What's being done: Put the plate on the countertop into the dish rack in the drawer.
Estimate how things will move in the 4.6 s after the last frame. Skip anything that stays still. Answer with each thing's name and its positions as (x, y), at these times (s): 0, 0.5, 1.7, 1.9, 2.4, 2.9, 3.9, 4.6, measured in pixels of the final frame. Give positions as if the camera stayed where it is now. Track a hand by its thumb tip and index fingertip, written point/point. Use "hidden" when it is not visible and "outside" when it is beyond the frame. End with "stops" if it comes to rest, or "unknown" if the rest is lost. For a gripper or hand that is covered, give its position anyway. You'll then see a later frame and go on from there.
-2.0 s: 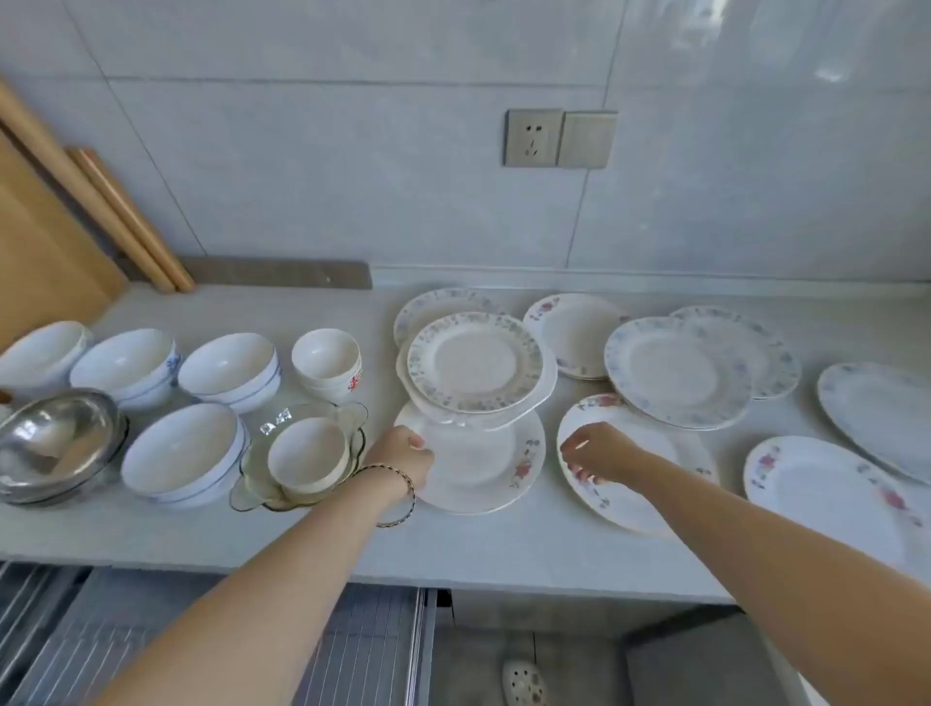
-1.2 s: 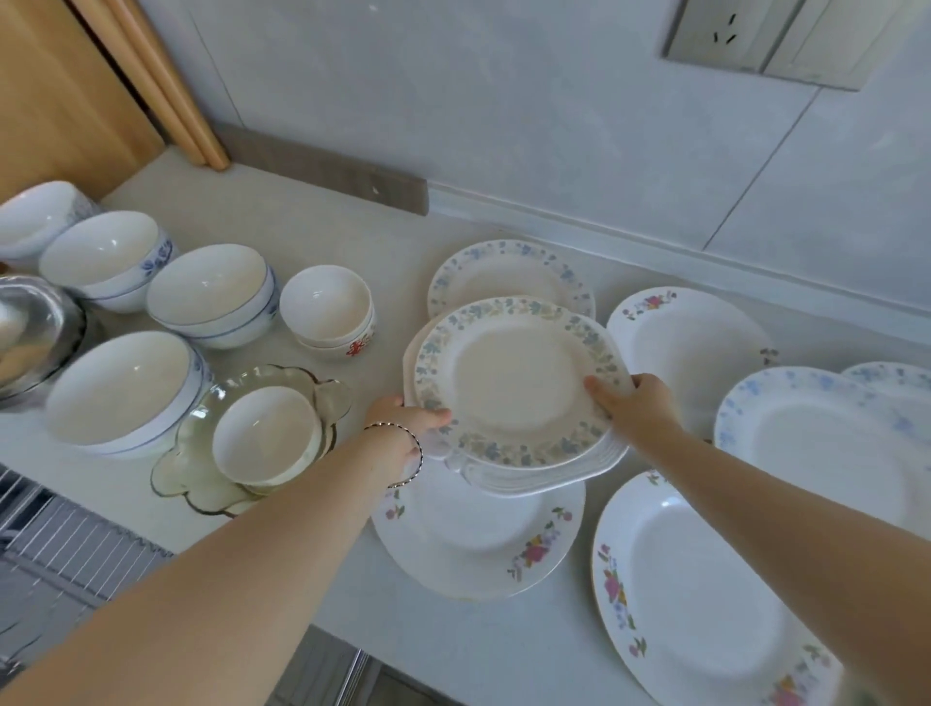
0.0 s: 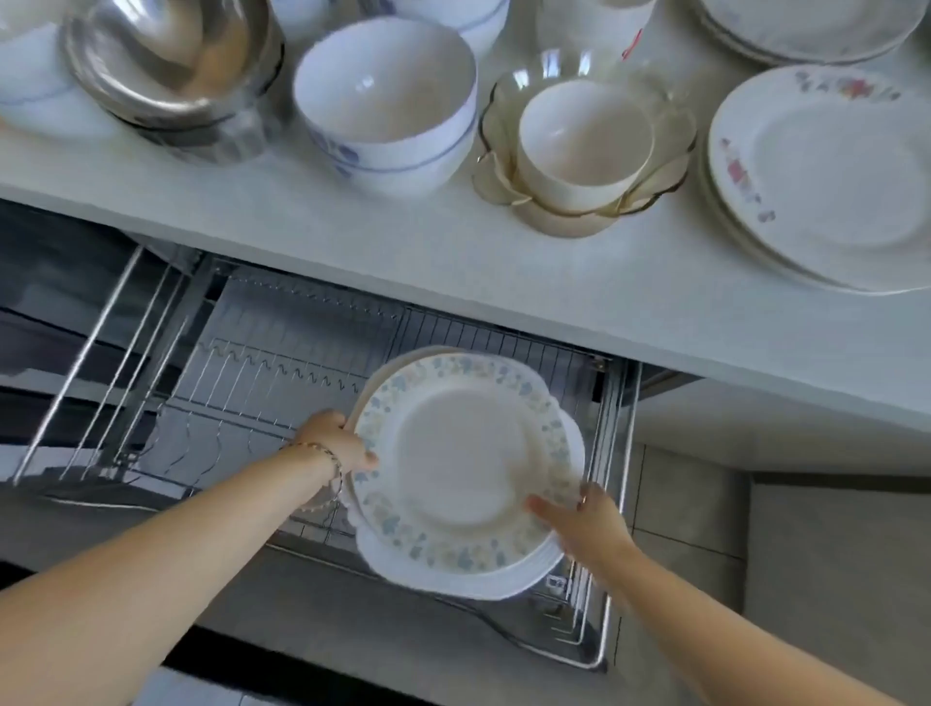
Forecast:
stack of dishes with blue-green floral plate on top: (465, 463) (507, 397) (547, 415) (547, 415) (547, 415) (547, 415) (547, 415) hidden
large pink floral plates: (851, 175) (851, 175) (851, 175) (851, 175) (847, 175) (848, 209) (484, 476) (516, 401)
left hand: (375, 458)/(364, 448) (443, 394)/(432, 379) (474, 408)/(488, 425) (585, 353)/(600, 375) (805, 196)/(719, 199) (743, 233)/(714, 202) (401, 441)/(407, 422) (456, 374)/(448, 345)
right hand: (523, 502)/(552, 489) (548, 434)/(574, 431) (584, 451)/(571, 437) (705, 413)/(674, 405) outside (928, 144)/outside (553, 486)/(572, 470) (582, 427)/(588, 413)

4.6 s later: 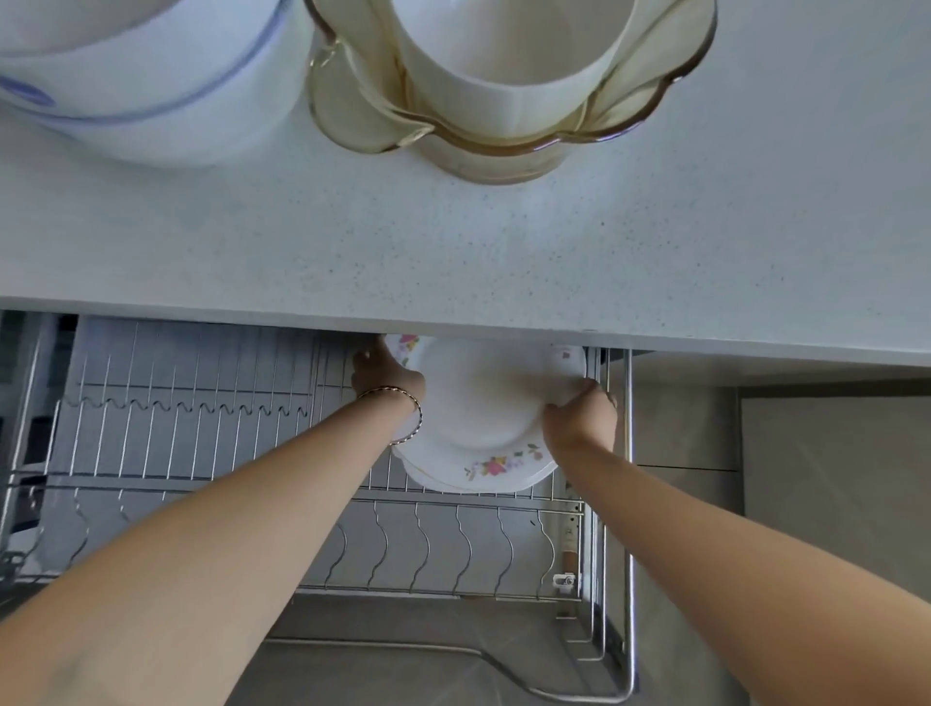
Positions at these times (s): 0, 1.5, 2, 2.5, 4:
large pink floral plates: (483, 396) (502, 377) stops
blue floral rimmed plate: outside outside outside outside (469, 473)
left hand: (403, 377)/(387, 339) outside outside outside (382, 457)/(364, 463)
right hand: (566, 413)/(570, 391) outside outside outside (539, 512)/(564, 488)

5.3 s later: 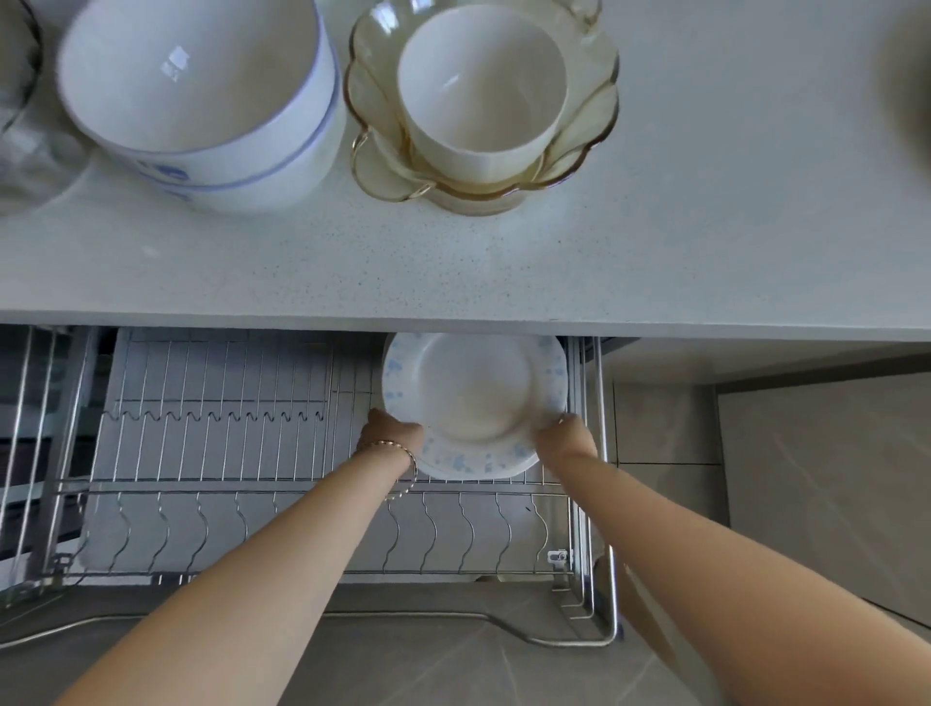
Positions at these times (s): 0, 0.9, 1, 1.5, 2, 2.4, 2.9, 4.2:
large pink floral plates: hidden outside outside outside (575, 492) (446, 508) (488, 400) (487, 375)
left hand: (413, 431)/(398, 422) outside/(915, 141) outside (910, 195)/(827, 187) (421, 516)/(385, 478) (346, 506)/(337, 485) (400, 387)/(385, 358) (653, 401)/(693, 399)
right hand: (547, 436)/(551, 423) outside outside outside (704, 430)/(700, 394) (525, 491)/(539, 472) (558, 422)/(566, 412) (780, 413)/(739, 398)

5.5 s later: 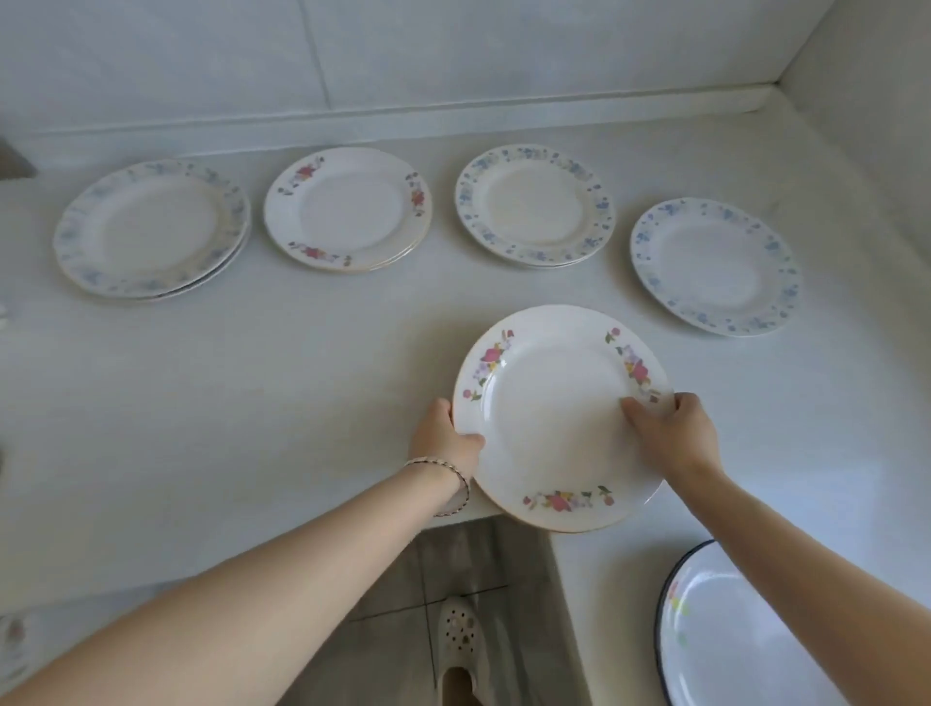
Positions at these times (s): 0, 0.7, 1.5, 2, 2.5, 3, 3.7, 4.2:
large pink floral plates: (563, 416) outside (115, 627) (122, 613) (101, 619) (121, 593) stops
black-rimmed plate with orange flowers: (742, 640) (742, 640) (742, 640) (742, 640) (742, 640) (742, 640) (741, 644) (663, 609)
left hand: (474, 435)/(466, 417) outside outside/(2, 651) (9, 644)/(28, 616) outside (197, 686)/(207, 700) (557, 643)/(577, 648) (575, 622)/(569, 601)
right hand: (627, 397)/(656, 401) outside (149, 635)/(180, 613) (151, 627)/(199, 579) (127, 654)/(119, 661) outside/(349, 693) (862, 700)/(857, 691) (775, 669)/(751, 659)

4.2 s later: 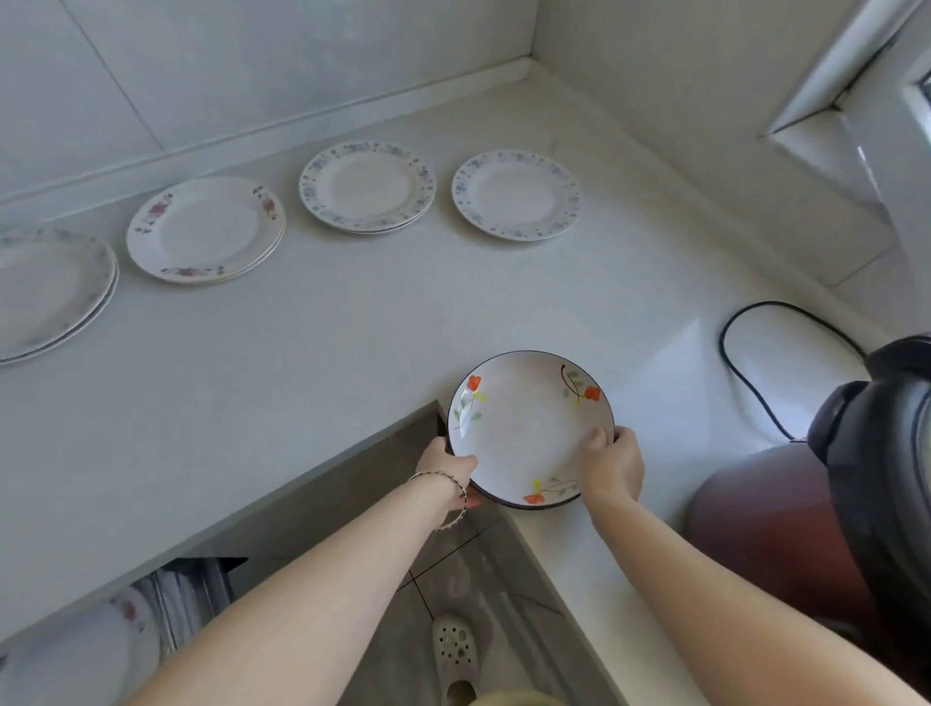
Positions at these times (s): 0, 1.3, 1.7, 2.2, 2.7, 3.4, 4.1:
black-rimmed plate with orange flowers: (531, 428) outside (39, 695) (57, 684) stops
blue floral rimmed plate: (515, 195) (515, 195) (515, 195) (515, 195) (515, 195) (522, 195) (489, 279)
left hand: (474, 460)/(468, 450) outside outside outside (197, 350)/(202, 351) (391, 261)/(402, 257) (439, 285)/(419, 283)
right hand: (607, 432)/(598, 439) (120, 685)/(111, 677) (138, 669)/(142, 638) (95, 641)/(103, 645) (314, 293)/(310, 294) (511, 224)/(520, 239) (537, 291)/(536, 288)

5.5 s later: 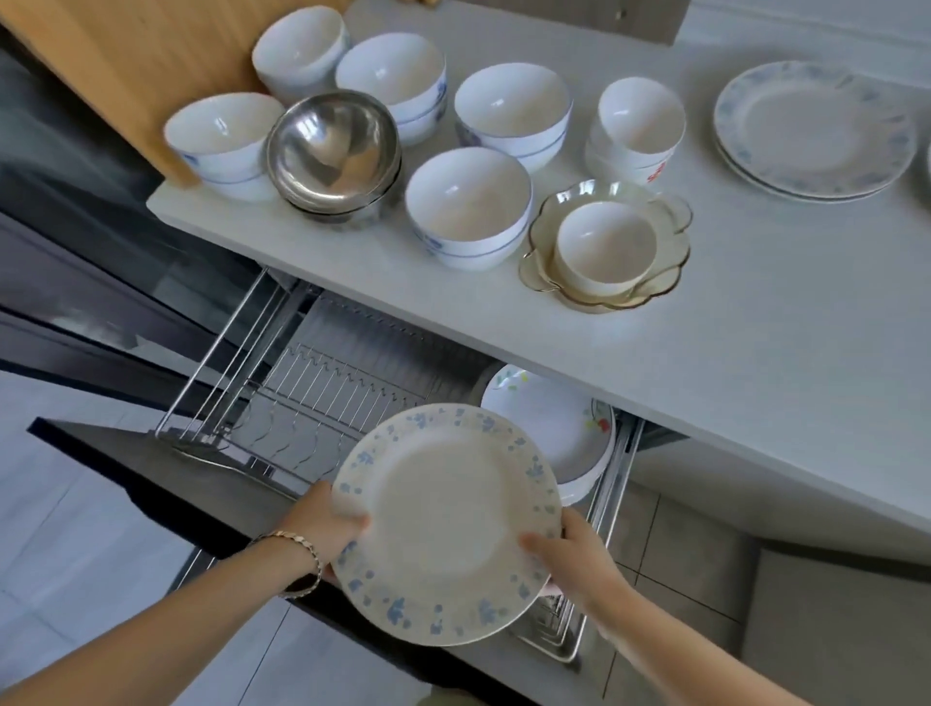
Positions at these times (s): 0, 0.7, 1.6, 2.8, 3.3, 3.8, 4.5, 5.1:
blue floral rimmed plate: (445, 523) (373, 399) (403, 374) (414, 385) stops
small stack of blue floral plates: outside outside outside outside outside outside outside (586, 534)
left hand: (359, 523)/(359, 519) (327, 395)/(319, 395) (360, 386)/(358, 373) (840, 426)/(888, 451) outside outside outside (482, 583)/(458, 520)
right hand: (524, 541)/(517, 521) (415, 439)/(425, 429) (431, 432)/(443, 435) outside outside outside outside (673, 582)/(685, 515)

